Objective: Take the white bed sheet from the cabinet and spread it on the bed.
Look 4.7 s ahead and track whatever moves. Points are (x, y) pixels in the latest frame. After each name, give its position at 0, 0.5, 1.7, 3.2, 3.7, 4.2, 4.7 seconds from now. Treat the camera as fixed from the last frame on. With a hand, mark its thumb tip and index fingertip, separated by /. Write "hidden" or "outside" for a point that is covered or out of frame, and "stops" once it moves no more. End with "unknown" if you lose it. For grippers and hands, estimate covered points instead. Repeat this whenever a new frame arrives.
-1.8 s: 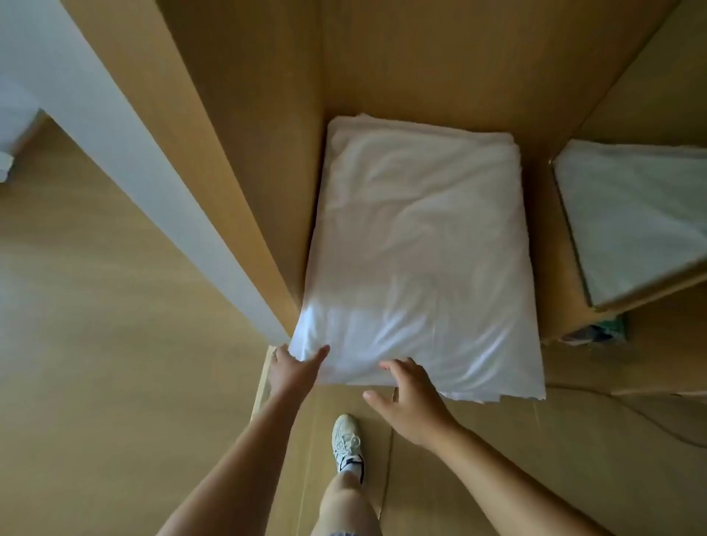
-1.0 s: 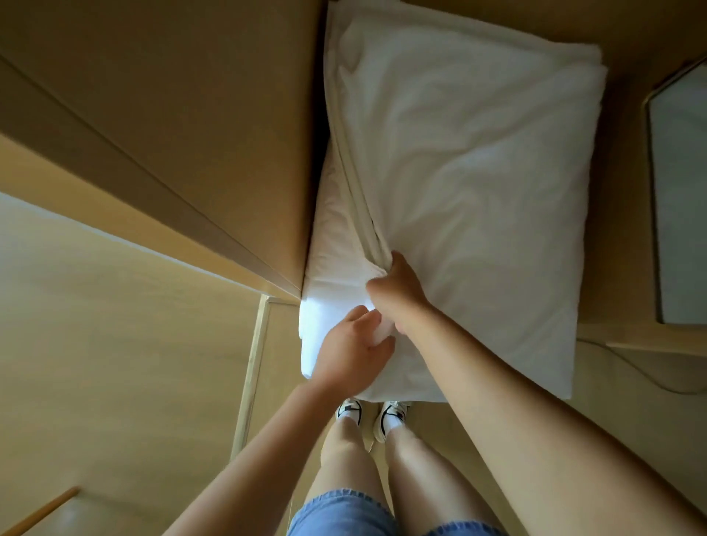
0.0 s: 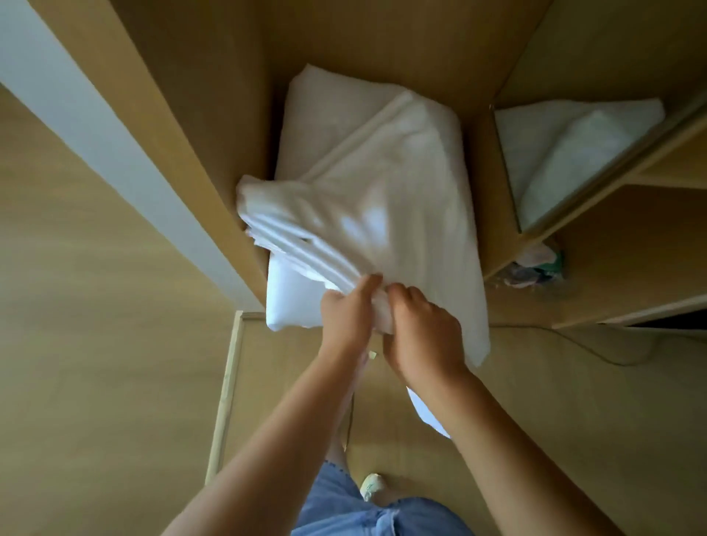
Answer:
white bed sheet: (392, 238) outside outside outside outside outside outside
left hand: (381, 274)/(378, 281) outside/(185, 516) outside outside outside outside outside
right hand: (395, 319)/(386, 291) outside outside outside outside outside outside

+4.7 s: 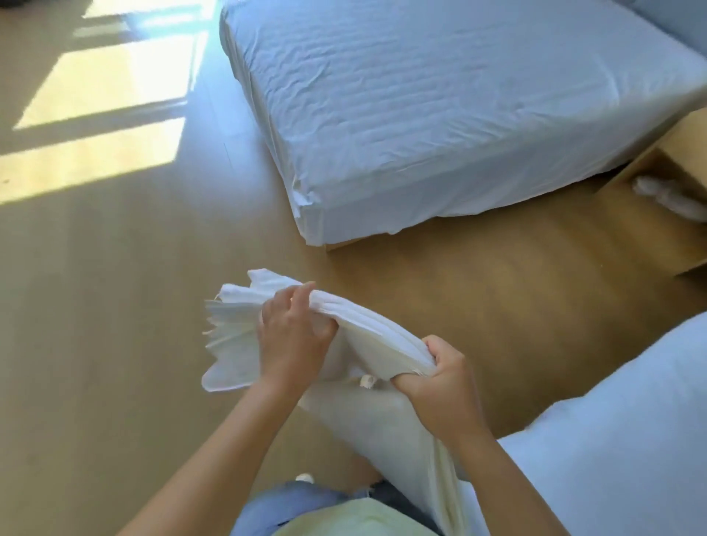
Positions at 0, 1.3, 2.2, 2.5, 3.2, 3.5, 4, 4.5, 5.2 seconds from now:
white bed sheet: (359, 354) outside (471, 51) (467, 27) (449, 42) (453, 54) (532, 13) (534, 68) (558, 66)
left hand: (328, 318)/(309, 287) outside (463, 90)/(453, 102) (447, 61)/(447, 61) (458, 55)/(461, 52) (479, 72)/(454, 63) (576, 11)/(576, 8) (613, 66)/(595, 76) (601, 93)/(596, 92)
right hand: (399, 378)/(422, 378) outside (463, 93)/(459, 82) (468, 45)/(469, 49) (453, 39)/(454, 51) (475, 54)/(469, 53) outside (603, 62)/(603, 69) (628, 71)/(630, 72)

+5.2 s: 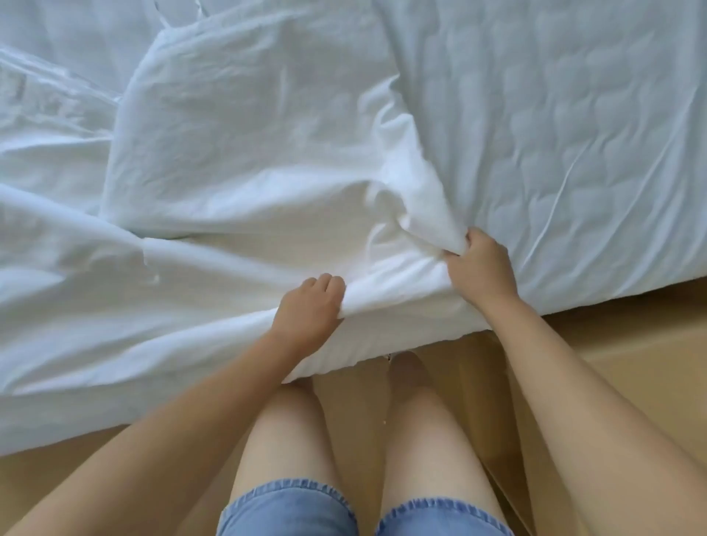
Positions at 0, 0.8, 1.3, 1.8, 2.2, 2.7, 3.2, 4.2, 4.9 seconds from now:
white bed sheet: (221, 210) (237, 214) (202, 242) (185, 241) (161, 291) (84, 283) (77, 267) (154, 73) outside
left hand: (333, 308)/(331, 293) (415, 140)/(397, 154) (337, 257)/(350, 241) (179, 255)/(186, 249) (64, 307)/(115, 292) outside outside/(15, 292) outside outside
right hand: (446, 248)/(450, 253) (435, 152)/(452, 164) (319, 168)/(342, 139) (215, 301)/(237, 303) (109, 279)/(95, 279) outside/(60, 192) (14, 341)/(18, 339) outside outside

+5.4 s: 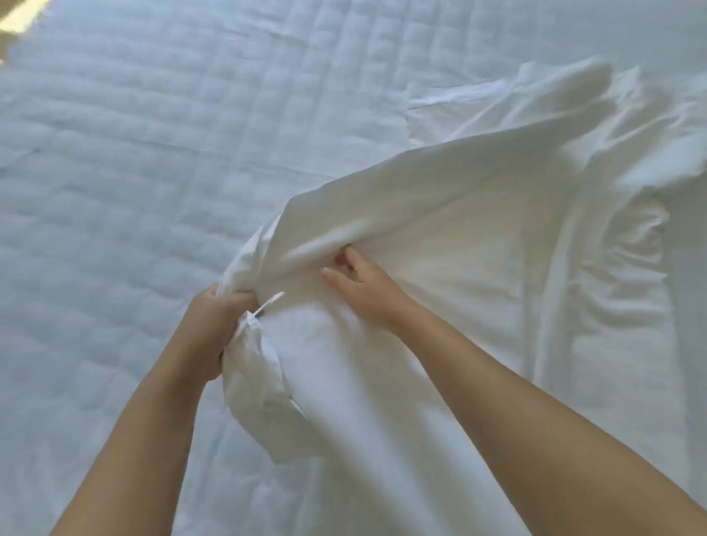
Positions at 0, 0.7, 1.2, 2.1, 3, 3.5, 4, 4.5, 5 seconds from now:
white bed sheet: (475, 298) (233, 414) (302, 387) (516, 409) outside (690, 423) (617, 386) (579, 299) (567, 318)
left hand: (261, 312)/(265, 306) (23, 415)/(27, 423) (200, 480)/(164, 433) outside/(624, 431) outside outside outside/(687, 277) outside outside
right hand: (324, 271)/(329, 257) (82, 412)/(117, 364) (233, 483)/(250, 432) outside outside outside outside outside outside

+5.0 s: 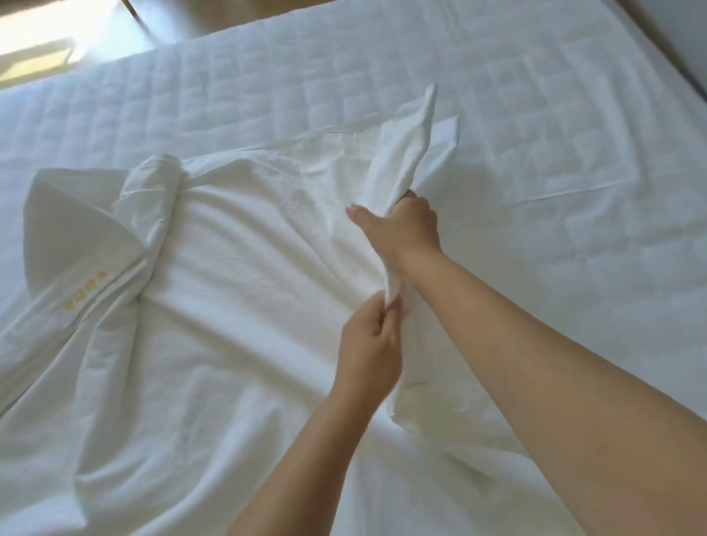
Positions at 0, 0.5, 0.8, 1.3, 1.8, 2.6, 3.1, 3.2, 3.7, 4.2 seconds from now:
white bed sheet: (265, 354) (223, 442) outside outside outside (153, 515) (69, 460) (56, 458) (50, 435) (70, 389)
left hand: (388, 296)/(407, 314) (195, 330)/(203, 327) outside outside outside (123, 475)/(114, 406) outside/(10, 389) outside/(12, 381) outside outside
right hand: (355, 202)/(388, 206) (239, 417)/(239, 436) (164, 464)/(170, 409) outside outside (137, 432)/(170, 412) outside/(31, 349) outside/(20, 353) outside outside

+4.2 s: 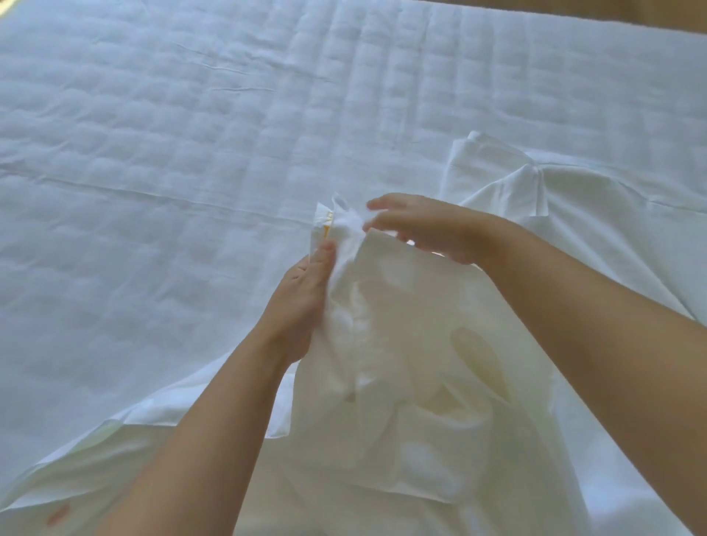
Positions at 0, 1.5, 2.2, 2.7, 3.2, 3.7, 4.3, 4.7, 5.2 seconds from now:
white bed sheet: (431, 370) (336, 283) (358, 496) outside outside outside hidden hidden hidden
left hand: (334, 235)/(368, 254) (299, 226)/(283, 200) (227, 506)/(179, 460) outside unknown
right hand: (360, 223)/(359, 218) (292, 241)/(296, 235) outside outside outside outside outside unknown

